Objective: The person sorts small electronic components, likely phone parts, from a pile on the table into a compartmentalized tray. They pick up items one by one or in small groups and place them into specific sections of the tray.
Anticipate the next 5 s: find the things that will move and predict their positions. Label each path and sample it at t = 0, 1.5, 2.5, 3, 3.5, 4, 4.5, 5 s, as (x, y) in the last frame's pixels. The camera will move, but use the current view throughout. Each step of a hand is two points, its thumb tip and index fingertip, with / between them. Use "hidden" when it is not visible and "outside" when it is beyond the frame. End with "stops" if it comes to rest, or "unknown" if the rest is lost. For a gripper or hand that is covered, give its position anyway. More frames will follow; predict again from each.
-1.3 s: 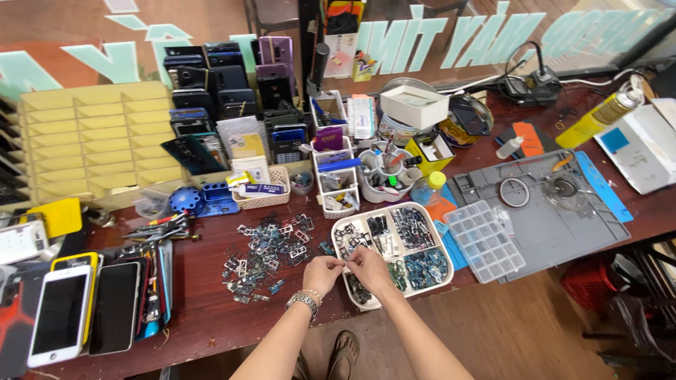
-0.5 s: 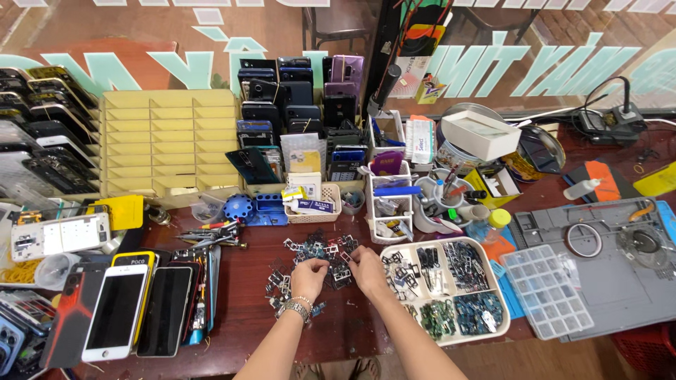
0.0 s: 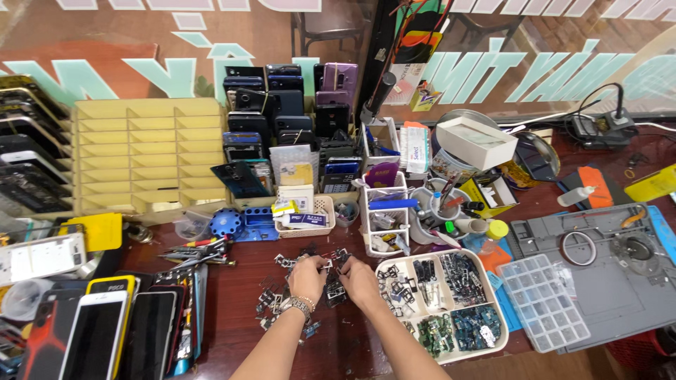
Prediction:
dark SIM tray with silver edges: (330, 268) (344, 269) (466, 266) hidden hidden hidden hidden hidden
left hand: (324, 271)/(325, 264) (338, 267)/(339, 261) (452, 281)/(450, 266) (429, 272)/(429, 259) (340, 276)/(339, 273) (328, 292)/(327, 282) (329, 291)/(327, 282) (324, 281)/(323, 276)
right hand: (342, 278)/(345, 272) (348, 273)/(346, 268) (477, 274)/(479, 260) (443, 268)/(443, 260) (368, 280)/(369, 276) (344, 290)/(344, 277) (345, 289)/(349, 282) (354, 275)/(357, 267)

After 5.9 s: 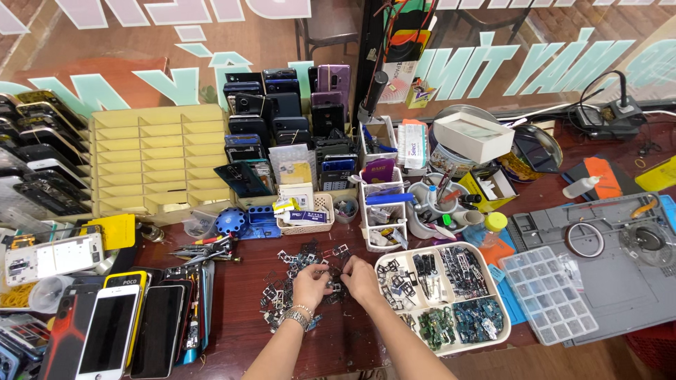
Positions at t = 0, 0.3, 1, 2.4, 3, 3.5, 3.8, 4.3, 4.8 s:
small dark SIM tray: (336, 272) (341, 272) (397, 305) (399, 321) (403, 320) (396, 317) hidden hidden hidden
left hand: (327, 274)/(327, 268) (338, 268)/(338, 266) (392, 300)/(394, 295) (389, 296)/(388, 298) (391, 295)/(391, 296) (391, 295)/(391, 296) (389, 294)/(389, 295) (358, 287)/(360, 288) (294, 271)/(292, 270)
right hand: (343, 277)/(349, 271) (345, 278)/(347, 272) (407, 321)/(407, 315) (404, 338)/(408, 331) (411, 331)/(414, 322) (401, 330)/(405, 325) (399, 315)/(404, 313) (364, 290)/(367, 288) (325, 276)/(326, 270)

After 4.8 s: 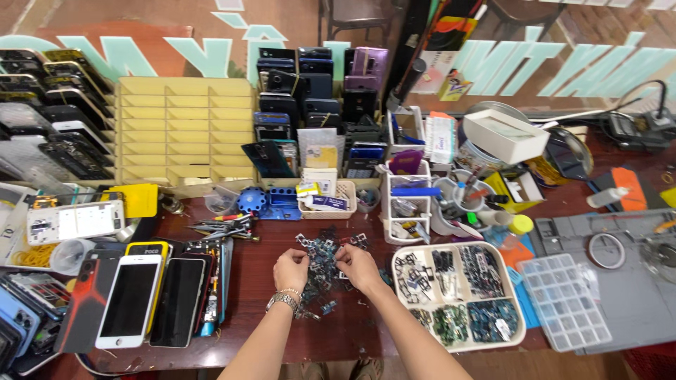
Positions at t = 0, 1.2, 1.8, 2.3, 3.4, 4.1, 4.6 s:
black SIM tray: hidden hidden (324, 251) (321, 255) (412, 271) hidden hidden
left hand: (307, 256)/(304, 255) (308, 258)/(305, 250) (307, 258)/(304, 252) (307, 262)/(302, 258) (403, 268)/(403, 266) (304, 263)/(302, 260) (301, 260)/(301, 257)
right hand: (337, 265)/(339, 259) (317, 256)/(318, 245) (328, 247)/(331, 247) (330, 251)/(325, 251) (418, 275)/(422, 268) (333, 266)/(335, 259) (314, 262)/(318, 256)

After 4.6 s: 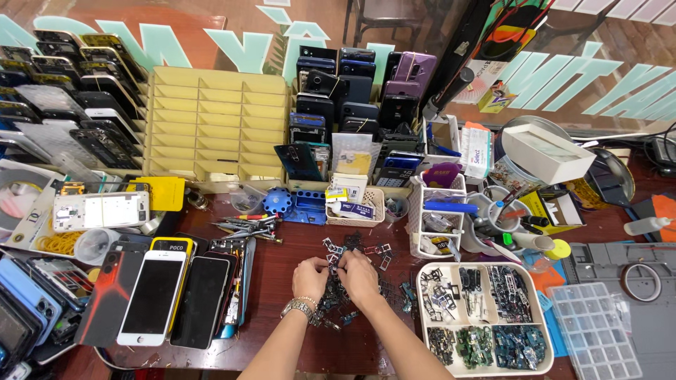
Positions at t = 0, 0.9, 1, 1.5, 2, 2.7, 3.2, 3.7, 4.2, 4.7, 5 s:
small black SIM tray: (334, 269) (371, 270) (385, 278) (433, 290) hidden hidden hidden hidden hidden hidden hidden
white SIM tray: hidden hidden hidden hidden hidden (370, 281) (395, 271) (484, 294) (483, 284) hidden hidden
left hand: (325, 267)/(326, 264) (371, 270)/(370, 271) (384, 276)/(382, 276) (427, 297)/(424, 293) (366, 275)/(365, 272) (357, 278)/(357, 277) (392, 271)/(392, 271) (485, 292)/(481, 289) (478, 281)/(478, 279) (400, 265)/(400, 264) (349, 257)/(346, 255)
right hand: (340, 272)/(344, 266) (375, 275)/(376, 272) (387, 279)/(387, 277) (443, 296)/(441, 288) (400, 279)/(402, 274) (374, 286)/(378, 282) (400, 277)/(400, 276) (489, 301)/(488, 299) (490, 284)/(489, 279) (415, 278)/(417, 273) (385, 272)/(387, 266)

